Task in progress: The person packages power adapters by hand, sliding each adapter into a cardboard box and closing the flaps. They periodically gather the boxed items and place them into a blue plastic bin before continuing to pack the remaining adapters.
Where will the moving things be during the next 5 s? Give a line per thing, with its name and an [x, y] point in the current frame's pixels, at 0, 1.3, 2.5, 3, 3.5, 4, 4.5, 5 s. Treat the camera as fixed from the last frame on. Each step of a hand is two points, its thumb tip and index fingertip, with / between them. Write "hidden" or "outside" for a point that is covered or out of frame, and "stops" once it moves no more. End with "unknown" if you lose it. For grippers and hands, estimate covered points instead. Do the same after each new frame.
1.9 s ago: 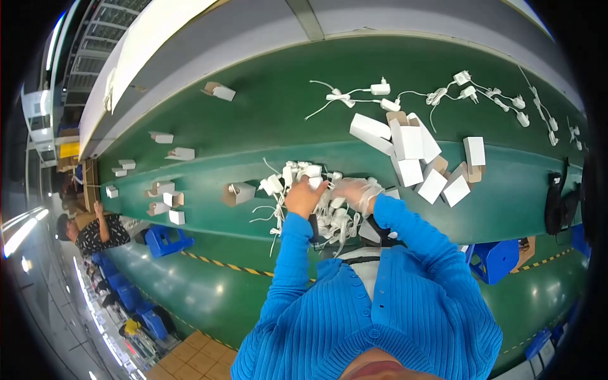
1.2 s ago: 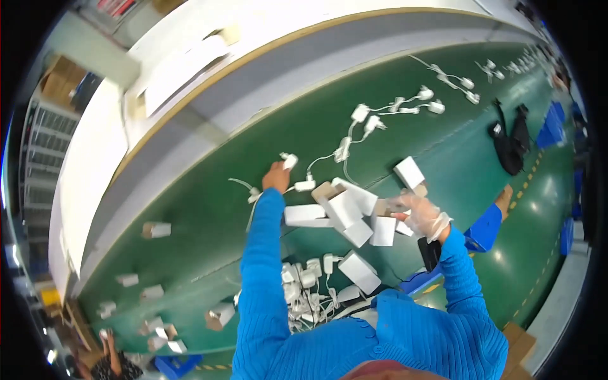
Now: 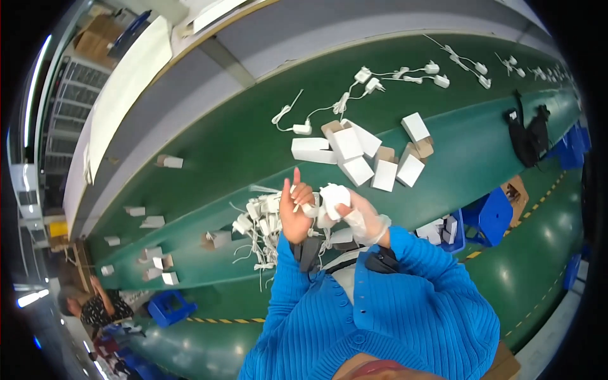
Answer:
white power adapter with cord: [334, 199] [386, 178] hidden [249, 160] [239, 161] hidden hidden hidden
white power adapter with cord: [302, 128] [302, 128] [302, 128] [302, 128] [300, 166] [379, 179] [376, 192] [378, 194]
small white cardboard box: [315, 156] [334, 176] [336, 187] [255, 160] [246, 165] stops
left hand: [278, 184]/[298, 174] [328, 189]/[318, 166] [341, 196]/[336, 170] [266, 165]/[246, 150] [268, 169]/[292, 166] [343, 177]/[358, 174] [340, 175]/[359, 162] [356, 174]/[367, 155]
right hand: [338, 206]/[328, 193] [383, 182]/[390, 167] [352, 190]/[344, 183] [307, 144]/[301, 126] [308, 162]/[296, 147] [399, 173]/[375, 160] [386, 196]/[372, 172] [386, 193]/[367, 189]

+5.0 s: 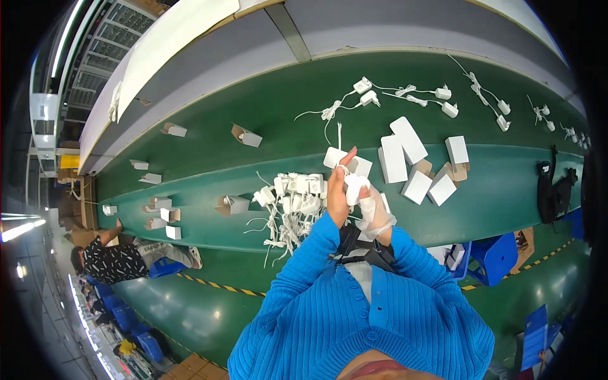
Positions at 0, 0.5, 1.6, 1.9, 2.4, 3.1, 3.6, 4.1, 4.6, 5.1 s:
white power adapter with cord: [355, 187] [416, 181] [389, 162] hidden hidden hidden hidden hidden hidden hidden
white power adapter with cord: [369, 98] [369, 98] [369, 98] [369, 98] [369, 98] [369, 98] [369, 98] [369, 98] [369, 99] [368, 112]
small white cardboard box: [346, 162] [361, 162] [367, 150] [374, 158] [293, 137] [305, 119] stops
left hand: [338, 165]/[353, 152] [367, 159]/[362, 135] [357, 148]/[373, 141] [360, 151]/[376, 150] [299, 141]/[281, 123] [455, 174]/[451, 170] [442, 161]/[435, 164] [431, 156]/[425, 154] [385, 137]/[383, 141] [383, 156]/[380, 159]
right hand: [360, 188]/[348, 180] [409, 183]/[412, 175] [406, 184]/[408, 164] [404, 181]/[398, 159] [483, 139]/[454, 119] [461, 124]/[433, 115] [428, 132]/[432, 110] [392, 160]/[387, 147] [367, 97]/[380, 94] [363, 121]/[361, 106]

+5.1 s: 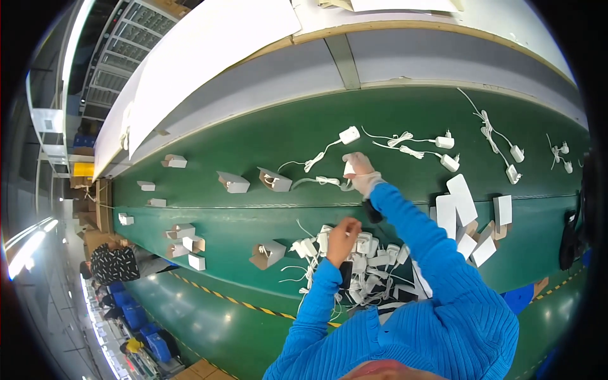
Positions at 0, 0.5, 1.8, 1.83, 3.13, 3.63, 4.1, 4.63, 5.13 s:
white power adapter with cord: [350, 169] [441, 240] [496, 263] [496, 263] [540, 271] hidden hidden hidden hidden
small white cardboard box: [446, 215] [446, 215] [446, 215] [446, 215] [463, 194] [467, 199] [478, 226] [462, 215] [380, 171]
left hand: [357, 223]/[356, 223] [388, 203]/[396, 219] [426, 265]/[426, 269] [433, 265]/[433, 269] [463, 223]/[449, 190] [471, 226]/[472, 183] [476, 255]/[486, 210] [461, 233]/[463, 198] [341, 179]/[335, 144]
right hand: [348, 175]/[346, 159] [444, 218]/[449, 201] [486, 239]/[468, 234] [486, 241]/[468, 234] [524, 269]/[516, 255] [556, 247]/[538, 239] [491, 238]/[490, 222] [472, 225]/[462, 221] [512, 213]/[511, 200]

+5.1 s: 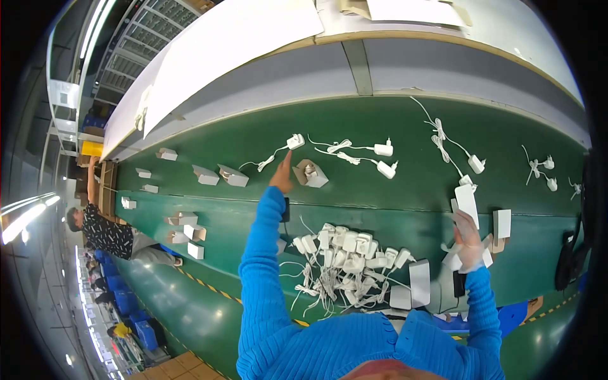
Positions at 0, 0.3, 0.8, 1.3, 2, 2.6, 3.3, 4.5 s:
white power adapter with cord: [295, 142] [292, 145] [331, 184] [452, 277] [456, 277] [495, 330] [471, 285] hidden
small white cardboard box: [420, 282] [420, 282] [420, 282] [420, 282] [437, 290] [443, 254] [450, 267] [417, 192]
pair of white power adapters: [472, 174] [472, 174] [472, 174] [472, 174] [472, 174] [472, 174] [472, 174] [457, 172]
left hand: [295, 180]/[291, 149] [292, 156]/[285, 139] [318, 198]/[325, 192] [421, 266]/[431, 271] [453, 272]/[456, 257] [437, 275]/[453, 251] [443, 284]/[455, 249] [371, 170]/[373, 149]
right hand: [456, 231]/[454, 218] [457, 228]/[454, 219] [419, 245]/[425, 218] [451, 289]/[445, 268] [452, 291]/[457, 271] [510, 331]/[493, 315] [470, 289]/[468, 278] [453, 188]/[450, 167]

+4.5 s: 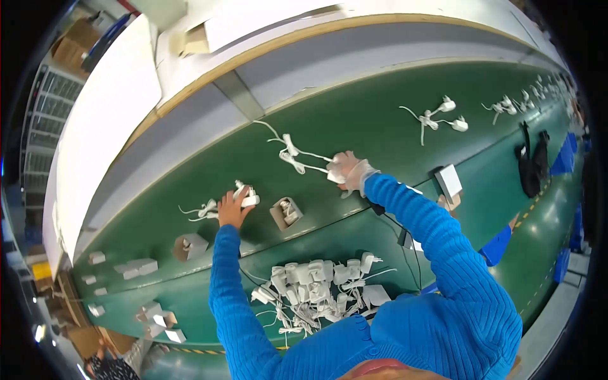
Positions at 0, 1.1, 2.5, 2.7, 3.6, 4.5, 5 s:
small white cardboard box: [375, 295] [375, 295] [375, 295] [375, 295] [410, 270] [396, 217] [387, 227]
pair of white power adapters: [246, 196] [311, 292] hidden hidden hidden hidden hidden
pair of white power adapters: [336, 171] [334, 268] hidden hidden hidden hidden hidden
white power adapter with cord: hidden hidden [420, 275] [428, 286] [478, 265] [443, 229] [399, 228]
left hand: [253, 209]/[246, 188] [316, 285]/[298, 282] [363, 253]/[395, 245] [377, 259]/[376, 243] [420, 271]/[415, 243] [389, 230]/[395, 205] [392, 239]/[393, 212]
right hand: [342, 187]/[330, 168] [357, 272]/[343, 279] [435, 296]/[421, 275] [439, 311]/[430, 293] [486, 269]/[470, 255] [449, 235]/[438, 219] [409, 229]/[400, 210]

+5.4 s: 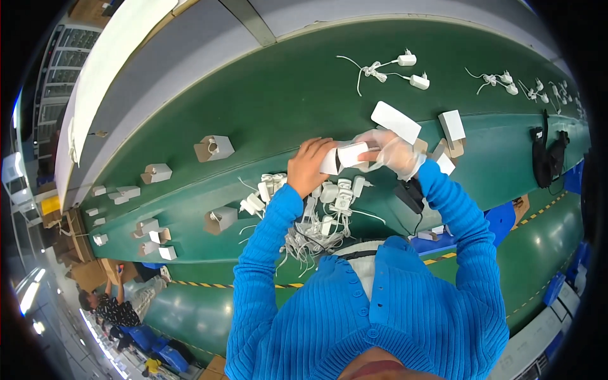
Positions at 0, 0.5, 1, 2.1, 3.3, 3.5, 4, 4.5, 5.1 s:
small white cardboard box: [330, 161] [333, 162] [307, 118] [287, 124] stops
small white cardboard box: [395, 123] [395, 123] [395, 123] [395, 123] [380, 123] [376, 117] [355, 129] [369, 138] [347, 128]
white power adapter with cord: [352, 154] [350, 162] [299, 125] hidden hidden hidden hidden hidden hidden
white power adapter with cord: hidden hidden hidden [401, 170] [459, 174] [450, 167] [439, 158] [389, 142] hidden
left hand: [330, 169]/[334, 143] [333, 170]/[341, 143] [310, 137]/[295, 115] [371, 169]/[394, 179] [375, 132]/[396, 123] [375, 132]/[365, 103] [363, 149]/[356, 117] [382, 161]/[372, 123] [362, 144]/[350, 115]
right hand: [360, 163]/[354, 144] [355, 167]/[350, 150] [360, 166]/[356, 152] [419, 165]/[397, 152] [460, 180]/[451, 169] [454, 174]/[443, 164] [447, 163]/[430, 151] [400, 143]/[390, 128] [387, 152]/[376, 136]

